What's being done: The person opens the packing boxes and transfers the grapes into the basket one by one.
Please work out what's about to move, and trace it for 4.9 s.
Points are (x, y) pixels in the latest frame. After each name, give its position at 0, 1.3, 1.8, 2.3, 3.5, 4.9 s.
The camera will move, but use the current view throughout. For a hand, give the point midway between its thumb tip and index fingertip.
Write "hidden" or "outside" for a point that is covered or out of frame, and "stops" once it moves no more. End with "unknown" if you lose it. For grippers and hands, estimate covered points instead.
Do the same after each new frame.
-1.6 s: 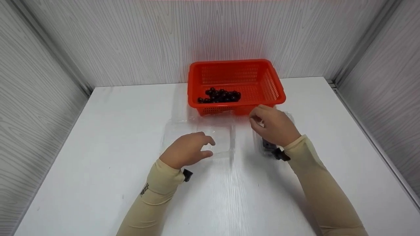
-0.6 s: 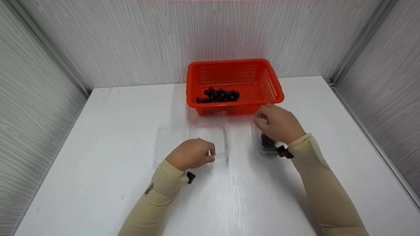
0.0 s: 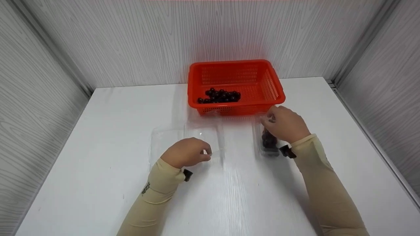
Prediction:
empty clear plastic clamshell box: (186, 143) (185, 141) (184, 141) (184, 141) (177, 140) (169, 140)
clear plastic clamshell grape box: (272, 136) (267, 135) (264, 135) (264, 135) (248, 135) (239, 135)
bunch of dark grapes: (269, 138) (264, 136) (261, 135) (260, 136) (245, 135) (236, 135)
left hand: (207, 155) (205, 141) (215, 135) (229, 139) (223, 145) (216, 142)
right hand: (261, 118) (259, 129) (263, 123) (263, 128) (247, 134) (244, 134)

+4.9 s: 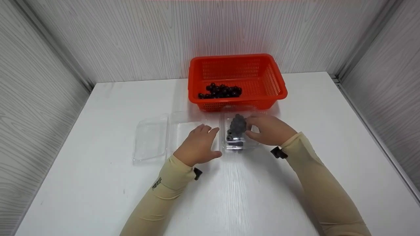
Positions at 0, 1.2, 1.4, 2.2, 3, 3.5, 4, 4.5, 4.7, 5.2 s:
empty clear plastic clamshell box: (169, 136) (161, 137) stops
clear plastic clamshell grape box: (240, 131) (233, 132) (231, 132) (226, 132) stops
bunch of dark grapes: (236, 130) (230, 131) (230, 131) (225, 131) stops
left hand: (216, 138) (215, 134) (218, 130) (224, 137) (224, 139) (223, 140) (222, 141) (222, 140) (222, 141) (225, 137)
right hand: (245, 130) (254, 133) (250, 132) (239, 136) (239, 142) stops

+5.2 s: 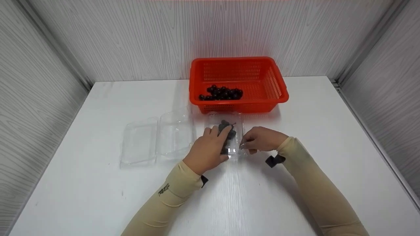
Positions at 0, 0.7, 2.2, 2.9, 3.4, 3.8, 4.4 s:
left hand: (226, 140) (227, 142) (229, 141) (226, 140) (243, 141) stops

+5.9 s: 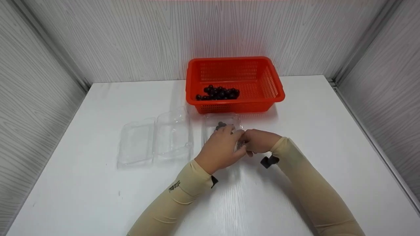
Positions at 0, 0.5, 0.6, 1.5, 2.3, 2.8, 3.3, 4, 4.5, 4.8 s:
left hand: (239, 139) (238, 137) (238, 136) (235, 127) (233, 127) (231, 125) (238, 131) stops

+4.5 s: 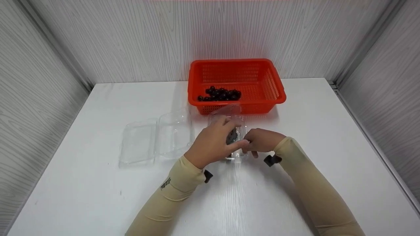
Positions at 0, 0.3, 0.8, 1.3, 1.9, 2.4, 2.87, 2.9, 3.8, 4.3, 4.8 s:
clear plastic clamshell grape box: (226, 134) (228, 134) (228, 134) (223, 135) (217, 136) stops
left hand: (242, 132) (242, 133) (234, 125) (195, 122) (178, 128) (177, 134) (178, 134) (178, 135) (212, 139) (219, 143) (219, 148)
right hand: (241, 148) (242, 150) (244, 147) (246, 146) (246, 145) (245, 145) (243, 143) (243, 143) (235, 135) (232, 135) (227, 141)

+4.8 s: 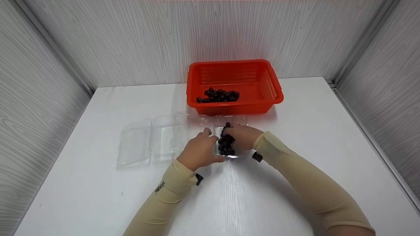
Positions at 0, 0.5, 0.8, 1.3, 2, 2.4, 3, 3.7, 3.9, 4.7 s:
bunch of dark grapes: (226, 140) (226, 141) (225, 141) (225, 141) (223, 141) (222, 140) (230, 136) (236, 123) (239, 120) (246, 112)
right hand: (226, 141) (226, 143) (226, 143) (222, 137) (221, 141) (221, 138) (230, 133) (237, 123) (239, 121) (246, 114)

